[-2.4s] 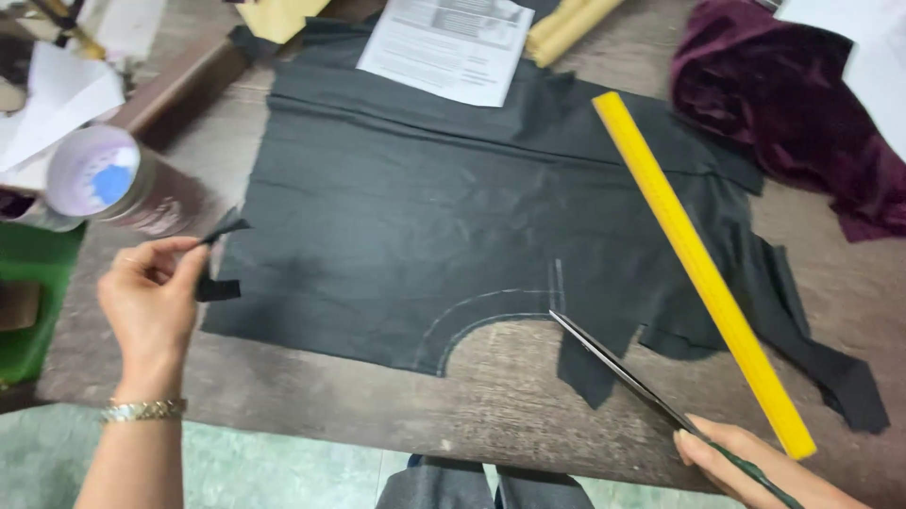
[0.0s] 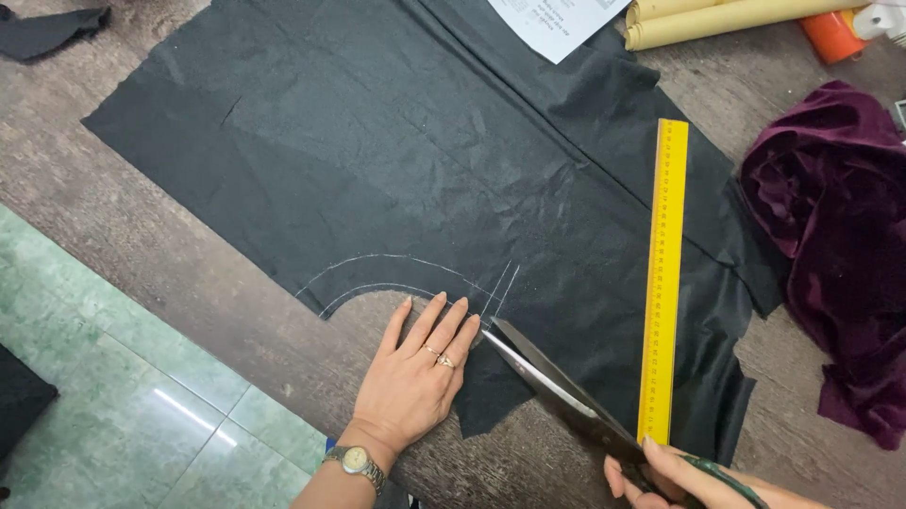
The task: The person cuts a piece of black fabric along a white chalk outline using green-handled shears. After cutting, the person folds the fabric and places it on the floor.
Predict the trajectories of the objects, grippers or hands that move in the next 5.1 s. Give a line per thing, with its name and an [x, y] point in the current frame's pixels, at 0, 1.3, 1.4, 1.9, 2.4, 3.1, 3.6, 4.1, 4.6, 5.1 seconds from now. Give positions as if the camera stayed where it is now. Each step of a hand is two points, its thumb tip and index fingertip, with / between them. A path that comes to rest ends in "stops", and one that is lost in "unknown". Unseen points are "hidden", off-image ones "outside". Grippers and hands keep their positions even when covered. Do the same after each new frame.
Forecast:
green-handled shears: [623, 445] [633, 379] [633, 379] [632, 379] [610, 367] [593, 335] [601, 330] [579, 310] [573, 302] [559, 283]
left hand: [466, 361]/[479, 317] [465, 366]/[478, 318] [465, 365]/[478, 317] [467, 367]/[477, 318] [466, 368]/[477, 319] [465, 369]/[476, 319] [460, 364]/[469, 315] [422, 342]/[416, 292] stops
right hand: [631, 440]/[607, 492] [623, 399]/[633, 419] [625, 399]/[644, 419] [623, 399]/[641, 421] [598, 386]/[625, 405] [585, 354]/[605, 375] [591, 350]/[627, 369] [569, 331]/[566, 328] [568, 324]/[608, 333] [549, 304]/[587, 312]

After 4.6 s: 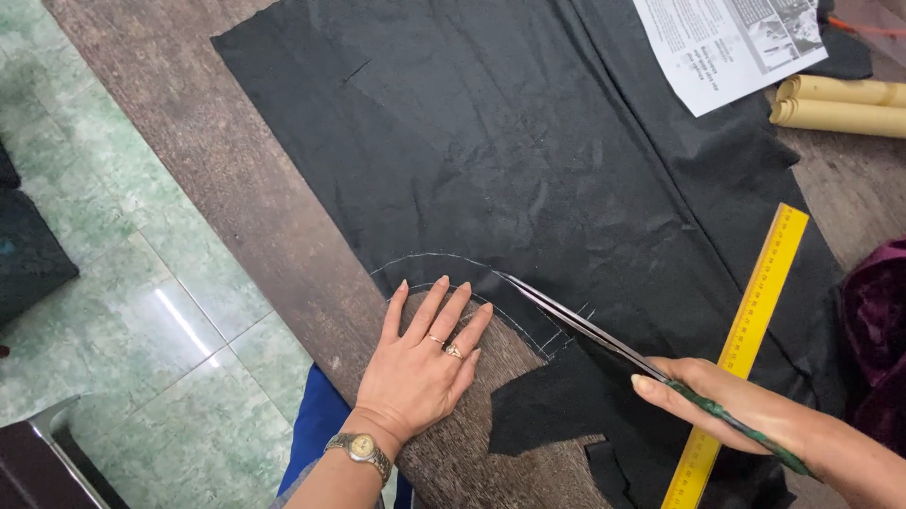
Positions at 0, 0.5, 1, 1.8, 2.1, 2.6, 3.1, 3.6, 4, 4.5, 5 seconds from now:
green-handled shears: [640, 362] [631, 338] [629, 323] [619, 303] [610, 277] [608, 264] [588, 235] [589, 221] [561, 207] [563, 195] [535, 192]
right hand: [630, 383]/[668, 406] [615, 356]/[652, 377] [619, 345]/[657, 364] [607, 325]/[632, 336] [595, 298]/[623, 316] [598, 289]/[631, 287] [581, 259]/[625, 258] [589, 245]/[631, 243] [554, 234]/[597, 225] [560, 224]/[607, 205] [526, 221]/[570, 196]

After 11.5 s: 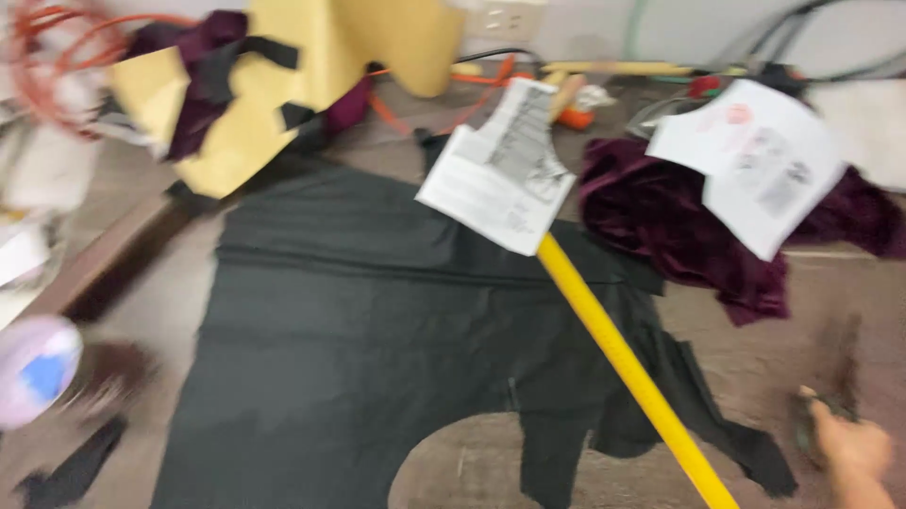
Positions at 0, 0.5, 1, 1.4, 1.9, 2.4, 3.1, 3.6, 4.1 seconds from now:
long black fabric scrap: [74, 467] [74, 467] [74, 467] [74, 467] [28, 469] outside outside outside hidden
small black fabric scrap: [191, 198] [191, 198] [191, 198] [191, 198] [211, 193] [41, 368] outside outside hidden

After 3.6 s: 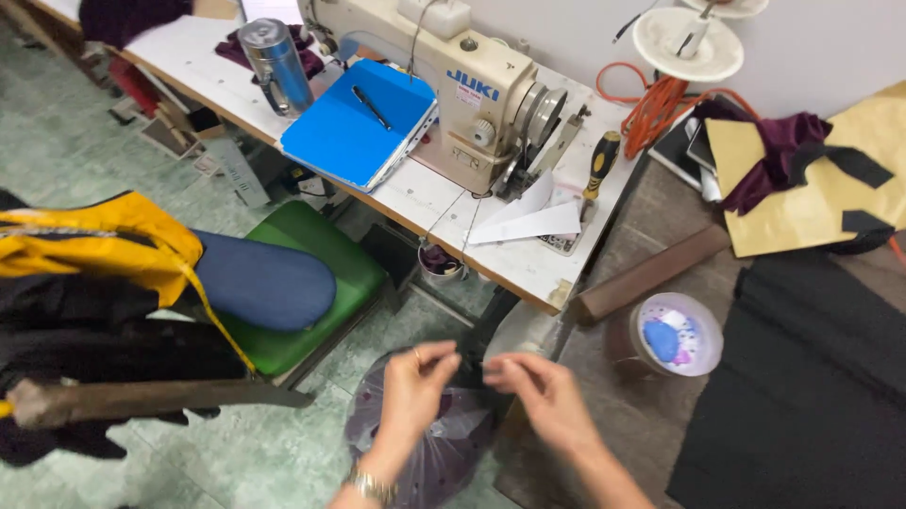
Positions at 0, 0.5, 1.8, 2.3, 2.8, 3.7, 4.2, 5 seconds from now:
left hand: [457, 357]/[457, 346] [437, 261]/[440, 260] unknown
right hand: [507, 368]/[493, 367] [501, 364]/[526, 381] outside outside outside outside outside outside

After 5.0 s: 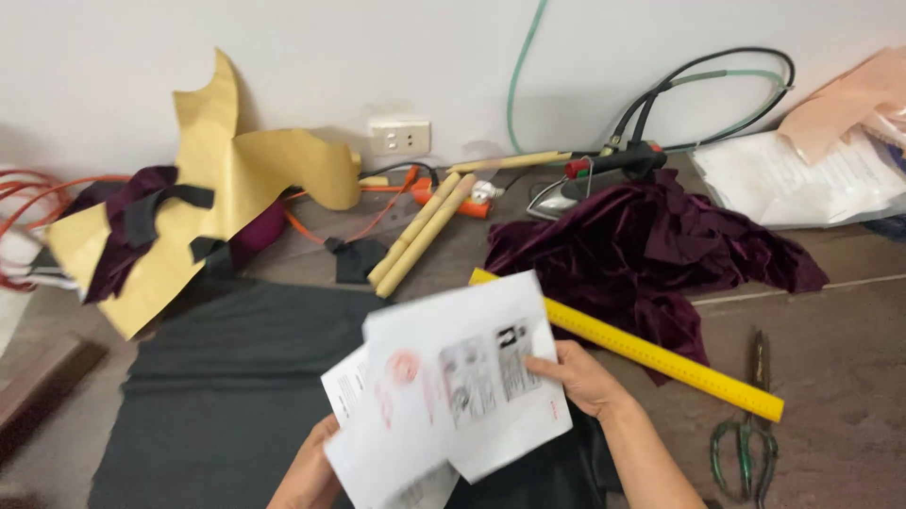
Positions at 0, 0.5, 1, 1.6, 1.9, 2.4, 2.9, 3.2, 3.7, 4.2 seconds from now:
yellow ruler: [627, 345] [627, 345] [627, 345] [627, 345] [627, 345] [627, 345] [627, 345] [618, 337] [610, 327] [606, 329]
paper pattern with gray print: [354, 396] outside outside [778, 201] [726, 181] outside hidden hidden hidden hidden
paper pattern with red stamp: [453, 382] outside [641, 499] [827, 202] [771, 184] [753, 182] stops
left hand: [372, 424]/[393, 404] outside outside [741, 370]/[718, 362] [700, 389]/[681, 386] [674, 458]/[657, 449] outside outside outside outside
right hand: [527, 363]/[513, 359] [535, 474]/[528, 453] [773, 461]/[729, 436] [896, 203]/[897, 202] [831, 171]/[834, 164] [777, 333]/[765, 319] [699, 320]/[678, 310] [721, 402]/[743, 404] [747, 419]/[761, 410] [616, 348]/[603, 317]

